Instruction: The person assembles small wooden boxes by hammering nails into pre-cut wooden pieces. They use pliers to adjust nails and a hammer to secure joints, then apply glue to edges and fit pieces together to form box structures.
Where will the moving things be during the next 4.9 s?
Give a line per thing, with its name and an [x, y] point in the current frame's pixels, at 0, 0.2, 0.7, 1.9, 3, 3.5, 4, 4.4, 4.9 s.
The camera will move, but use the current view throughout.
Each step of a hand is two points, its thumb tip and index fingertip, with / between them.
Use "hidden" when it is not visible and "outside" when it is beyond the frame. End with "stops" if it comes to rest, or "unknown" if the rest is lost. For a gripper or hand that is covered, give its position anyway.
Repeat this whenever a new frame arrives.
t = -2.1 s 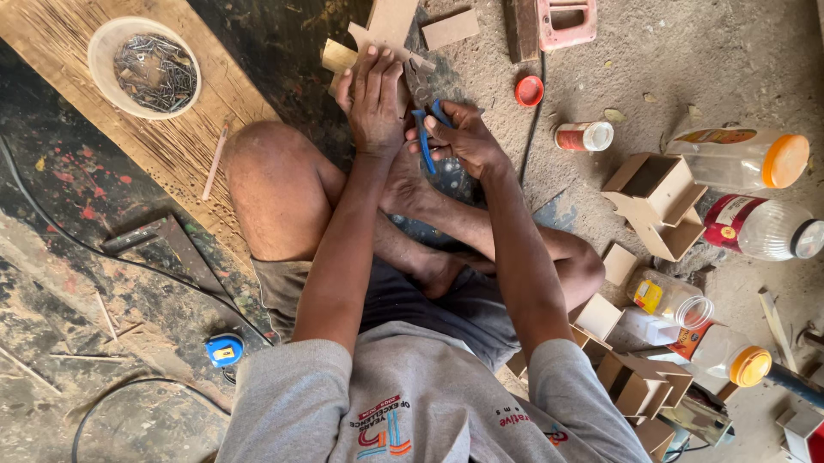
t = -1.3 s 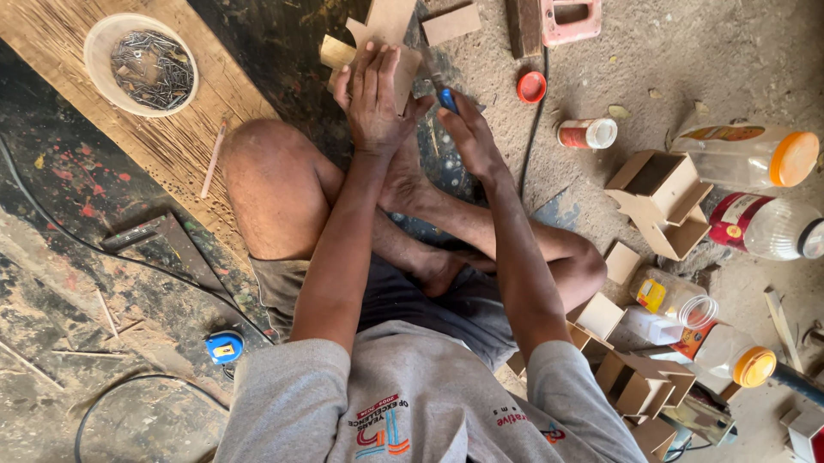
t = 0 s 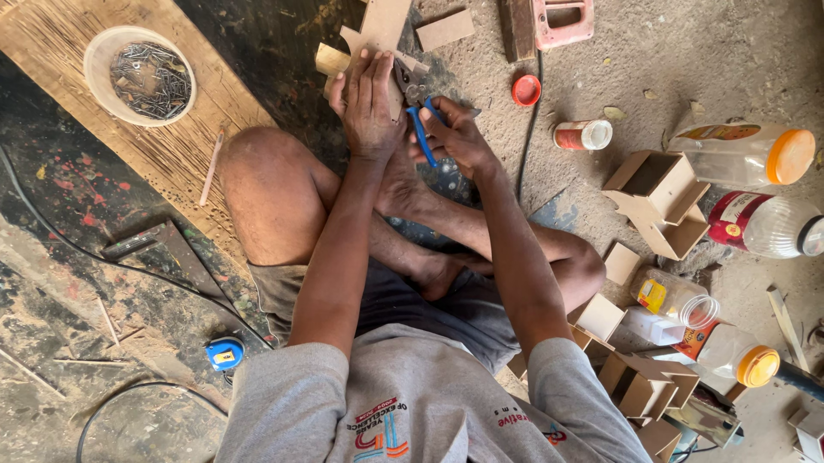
blue-handled pliers: [416, 109] [415, 109] [416, 109] [429, 89] [448, 204] [441, 220] [492, 169] [496, 146] [503, 144]
partly assembled wooden box with long back panel: [377, 42] [377, 42] [376, 43] [376, 44] [373, 61] [373, 61] [373, 61] [377, 47] [373, 50]
left hand: [394, 82]/[386, 48] [392, 82]/[387, 54] [391, 79]/[391, 77] [404, 85]/[389, 77] [425, 164]/[431, 148] [411, 191]/[414, 157] [396, 155]/[400, 150] [386, 60]/[398, 56] [393, 56]/[404, 33]
right hand: [424, 109]/[420, 120] [419, 111]/[418, 119] [418, 109]/[419, 122] [439, 97]/[431, 111] [449, 196]/[441, 193] [443, 223]/[437, 213] [480, 172]/[480, 171] [497, 141]/[517, 129] [456, 162]/[474, 141]

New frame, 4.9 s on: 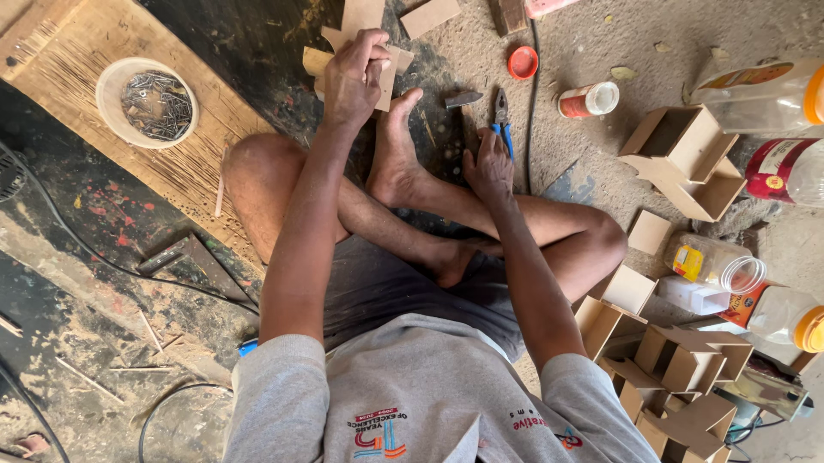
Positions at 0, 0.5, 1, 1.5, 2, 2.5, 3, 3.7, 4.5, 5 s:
small wooden-handled hammer: [469, 122] [464, 124] [464, 117] [450, 99] [422, 81] [422, 74] [421, 75] [425, 75] [419, 80] [414, 79]
left hand: [384, 49]/[391, 25] [386, 53]/[386, 12] [387, 52]/[380, 11] [387, 50]/[379, 22] [395, 50]/[385, 20] [401, 58]/[386, 25] [397, 48]/[388, 27] [391, 61]/[378, 39] [422, 78]/[384, 24] [424, 88]/[382, 46]
right hand: [464, 147]/[480, 123] [461, 148]/[475, 127] [462, 144]/[473, 124] [452, 133]/[475, 96] [436, 120]/[442, 77] [443, 111]/[451, 71] [445, 115]/[454, 73] [437, 114]/[452, 72] [442, 119]/[451, 74] [435, 117]/[438, 78]

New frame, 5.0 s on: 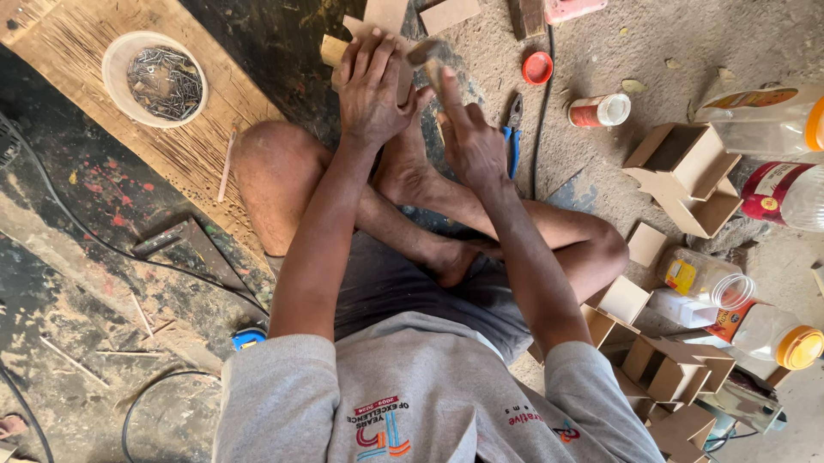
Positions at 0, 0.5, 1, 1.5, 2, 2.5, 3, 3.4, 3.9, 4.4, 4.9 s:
blue-handled pliers: [512, 130] [512, 130] [512, 130] [512, 130] [512, 130] [512, 130] [509, 133] [516, 115] [419, 104] [421, 93] [420, 92]
small wooden-handled hammer: [435, 77] [459, 63] [450, 71] [463, 59] [529, 85] [512, 97] [479, 96] stops
left hand: [436, 86]/[398, 40] [439, 83]/[395, 42] [438, 82]/[397, 41] [439, 81]/[395, 43] [439, 79]/[391, 46] [417, 73]/[388, 50] [411, 66]/[390, 47] [420, 72]/[392, 47] [391, 83]/[389, 53] [398, 83]/[389, 51] [399, 85]/[391, 52]
right hand: [445, 116]/[451, 76] [447, 112]/[462, 69] [441, 119]/[451, 76] [442, 114]/[456, 72] [454, 133]/[472, 92] [469, 134]/[490, 101] [481, 138]/[524, 113] [504, 123]/[511, 107] [422, 112]/[418, 111] [421, 98]/[414, 109] [424, 101]/[415, 111]

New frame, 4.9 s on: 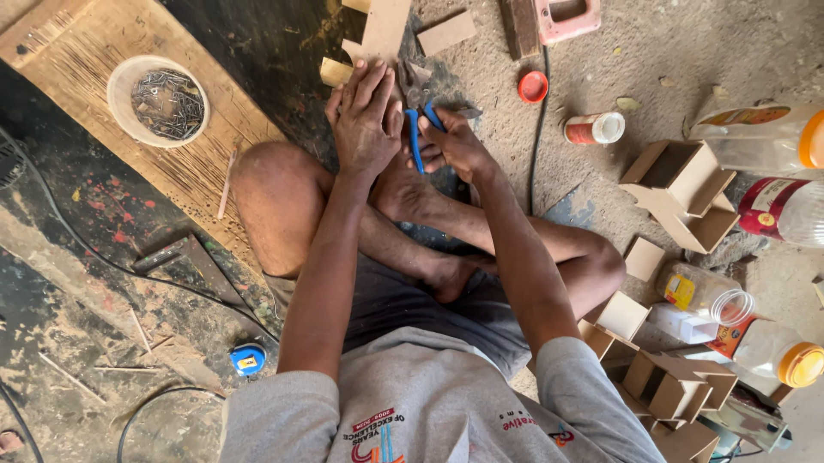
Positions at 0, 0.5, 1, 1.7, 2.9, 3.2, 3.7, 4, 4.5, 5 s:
blue-handled pliers: [417, 112] [416, 114] [415, 114] [418, 110] [439, 173] [441, 179] [440, 193] [484, 175] [501, 147] [504, 142]
partly assembled wooden box with long back panel: [379, 54] [377, 55] [377, 58] [377, 57] [375, 71] [375, 71] [375, 71] [375, 71] [374, 64] [373, 62]
left hand: [397, 103]/[389, 72] [398, 103]/[404, 80] [395, 100]/[392, 67] [398, 105]/[385, 61] [419, 165]/[427, 112] [413, 157]/[426, 113] [410, 169]/[441, 140] [400, 134]/[410, 141] [393, 65]/[402, 63] [394, 71]/[396, 53]
right hand: [421, 119]/[414, 128] [425, 116]/[409, 129] [418, 112]/[409, 135] [423, 110]/[414, 133] [443, 182]/[433, 194] [448, 185]/[438, 200] [450, 205]/[422, 204] [490, 168]/[469, 175] [496, 145]/[515, 133] [451, 167]/[468, 151]

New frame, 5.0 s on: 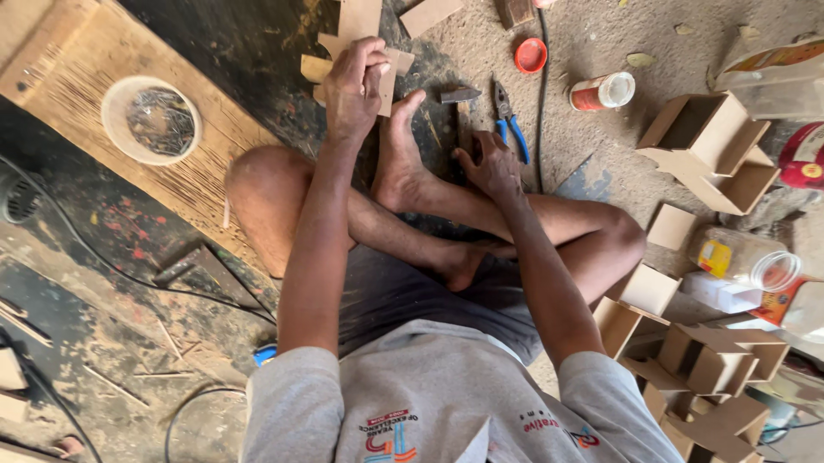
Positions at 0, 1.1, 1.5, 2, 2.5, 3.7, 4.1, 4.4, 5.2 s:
small wooden-handled hammer: [463, 122] [467, 128] [477, 118] [487, 118] [423, 89] [416, 83] [413, 86] [414, 88] [423, 78]
partly assembled wooden box with long back panel: [358, 51] [358, 25] [358, 22] [358, 23] [364, 29] [365, 29] [365, 27] [366, 25] [373, 28]
left hand: [384, 58]/[382, 39] [376, 57]/[365, 34] [375, 55]/[364, 37] [379, 62]/[365, 41] [389, 66]/[376, 49] [415, 68]/[385, 51] [425, 89]/[374, 28] [431, 96]/[375, 25] [437, 86]/[393, 56]
right hand: [456, 150]/[472, 131] [460, 142]/[473, 127] [473, 135]/[479, 125] [475, 144]/[497, 112] [445, 123]/[457, 80] [449, 122]/[453, 77] [449, 123]/[451, 77] [451, 121]/[452, 76] [457, 115]/[463, 69]

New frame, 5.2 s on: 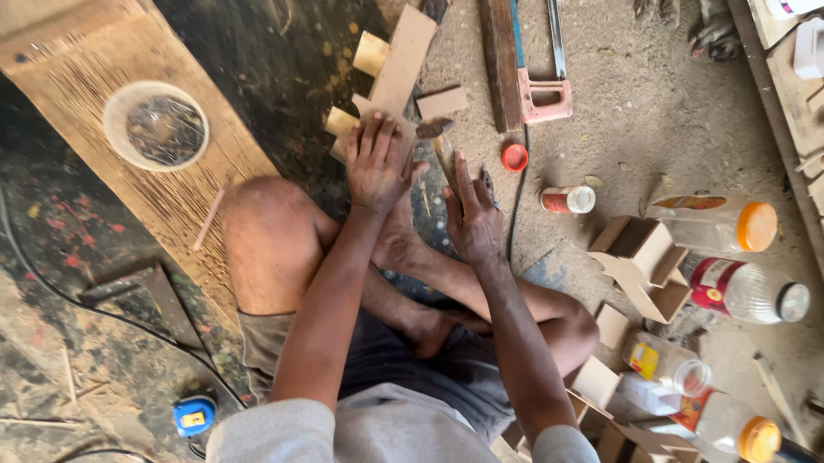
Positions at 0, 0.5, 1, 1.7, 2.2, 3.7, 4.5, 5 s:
small wooden-handled hammer: [443, 150] [446, 152] [434, 155] [443, 150] [438, 154] [447, 200] stops
partly assembled wooden box with long back panel: [389, 103] [390, 103] [390, 101] [389, 102] [387, 101] [378, 128] [345, 89] [343, 82]
dark flat metal blade: [435, 10] [435, 10] [435, 10] [435, 10] hidden [443, 14] outside outside
left hand: [430, 163]/[397, 130] [427, 161]/[396, 134] [428, 158]/[398, 133] [426, 159]/[395, 136] [423, 161]/[395, 134] [408, 178]/[387, 160] [348, 143]/[329, 122] [346, 137]/[332, 113]
right hand: [447, 191]/[462, 154] [447, 191]/[461, 155] [445, 193]/[454, 158] [446, 191]/[459, 156] [443, 192]/[458, 159] [424, 18]/[438, 24] outside outside

